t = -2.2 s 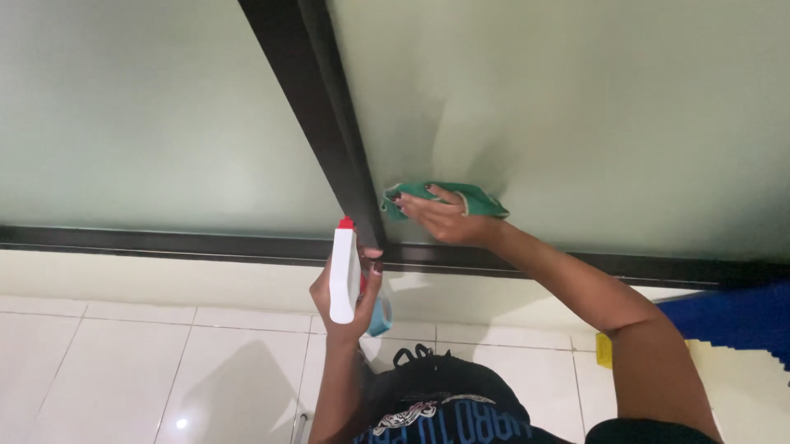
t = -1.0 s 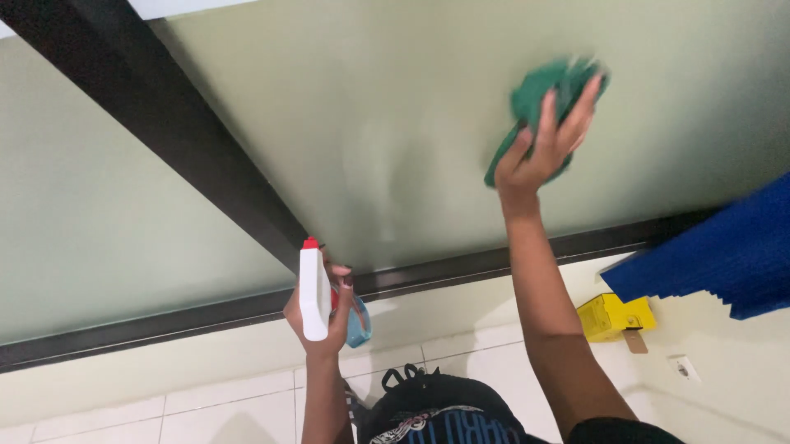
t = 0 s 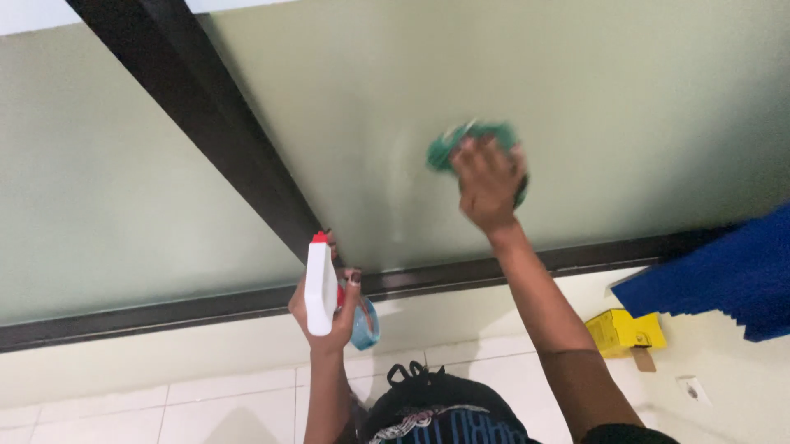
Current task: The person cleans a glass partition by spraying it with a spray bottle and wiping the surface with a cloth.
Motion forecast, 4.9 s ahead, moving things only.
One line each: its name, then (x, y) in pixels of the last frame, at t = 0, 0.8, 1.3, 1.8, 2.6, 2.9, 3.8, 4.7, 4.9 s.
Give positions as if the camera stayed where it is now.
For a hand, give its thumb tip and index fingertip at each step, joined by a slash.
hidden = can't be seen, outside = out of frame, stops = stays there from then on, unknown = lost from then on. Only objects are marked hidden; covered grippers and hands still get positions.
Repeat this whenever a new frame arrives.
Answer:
spray bottle with white head and red nozzle: (327, 291) (318, 305) (306, 311) (324, 302) (325, 307) (323, 303) (340, 299) (333, 303) (329, 302)
green cleaning cloth: (479, 155) (376, 195) (323, 138) (411, 70) (430, 243) (482, 170) (480, 228) (394, 231) (451, 176)
left hand: (353, 278)/(328, 250) (343, 290)/(319, 259) (329, 296)/(306, 267) (348, 291)/(329, 261) (349, 290)/(329, 260) (346, 289)/(323, 261) (364, 288)/(342, 259) (358, 288)/(336, 257) (352, 289)/(328, 258)
right hand: (466, 172)/(453, 154) (370, 207)/(345, 201) (307, 160)/(279, 147) (398, 101)/(363, 73) (419, 252)/(402, 249) (462, 189)/(458, 173) (462, 238)/(453, 235) (388, 243)/(365, 235) (436, 198)/(424, 181)

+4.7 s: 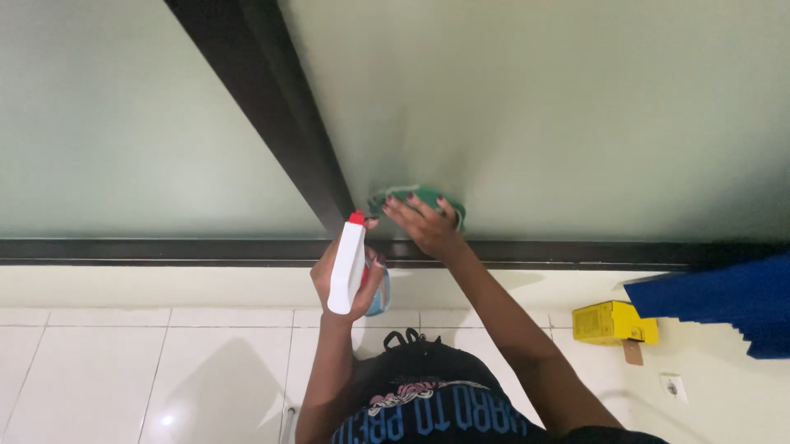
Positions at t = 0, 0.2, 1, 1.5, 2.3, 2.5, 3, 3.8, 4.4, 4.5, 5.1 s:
spray bottle with white head and red nozzle: (352, 269) (347, 266) (342, 276) (348, 272) (343, 271) (342, 266) (351, 261) (361, 257) (336, 260) (336, 263) (344, 267)
green cleaning cloth: (417, 205) (491, 157) (436, 133) (475, 154) (425, 166) (626, 48) outside (437, 167) (430, 206) (450, 205) (488, 212)
left hand: (378, 257)/(362, 223) (371, 257)/(352, 222) (372, 262)/(356, 232) (370, 256)/(357, 225) (369, 260)/(355, 224) (365, 255)/(350, 219) (373, 252)/(368, 218) (382, 251)/(372, 215) (365, 248)/(347, 215) (364, 246)/(347, 215) (369, 254)/(354, 223)
right hand: (408, 215)/(386, 203) (470, 177)/(460, 157) (420, 154)/(399, 134) (457, 171)/(439, 157) (412, 180)/(391, 159) (585, 60)/(631, 6) (588, 15)/outside (411, 177)/(400, 178) (409, 216)/(400, 211) (428, 216)/(419, 211) (471, 220)/(461, 216)

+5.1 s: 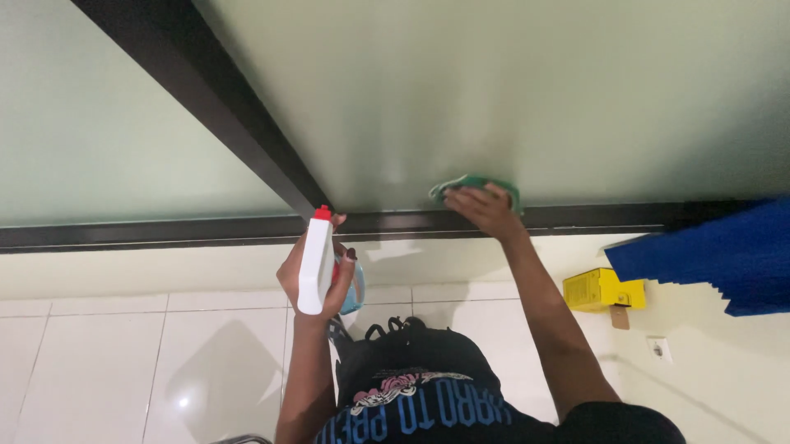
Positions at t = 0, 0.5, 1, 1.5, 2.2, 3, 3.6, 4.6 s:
spray bottle with white head and red nozzle: (321, 266) (324, 269) (349, 257) (494, 273) (583, 157) (413, 158) (425, 165) (394, 188)
green cleaning cloth: (476, 192) (447, 188) (439, 161) (498, 184) (623, 151) outside outside (526, 68)
left hand: (348, 251)/(328, 219) (351, 250)/(332, 216) (374, 248)/(366, 215) (519, 259)/(520, 219) (648, 136)/(685, 70) (447, 146)/(439, 92) (457, 158)/(454, 103) (425, 173)/(411, 124)
right hand: (459, 202)/(448, 199) (432, 198)/(421, 195) (415, 173)/(398, 169) (472, 210)/(471, 191) (617, 163)/(617, 133) outside outside (496, 90)/(492, 58)

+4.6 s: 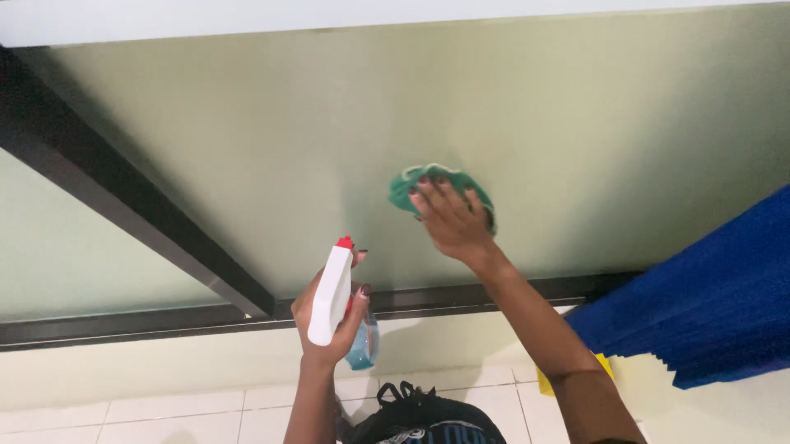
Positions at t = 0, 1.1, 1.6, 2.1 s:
green cleaning cloth: (442, 196) (555, 86) (507, 80) (619, 72)
left hand: (362, 288)/(347, 251) (354, 295)/(340, 262) (343, 291)/(327, 255) (368, 281)/(353, 247)
right hand: (423, 212)/(414, 191) (525, 84)/(542, 42) (484, 83)/(495, 28) (617, 54)/(656, 11)

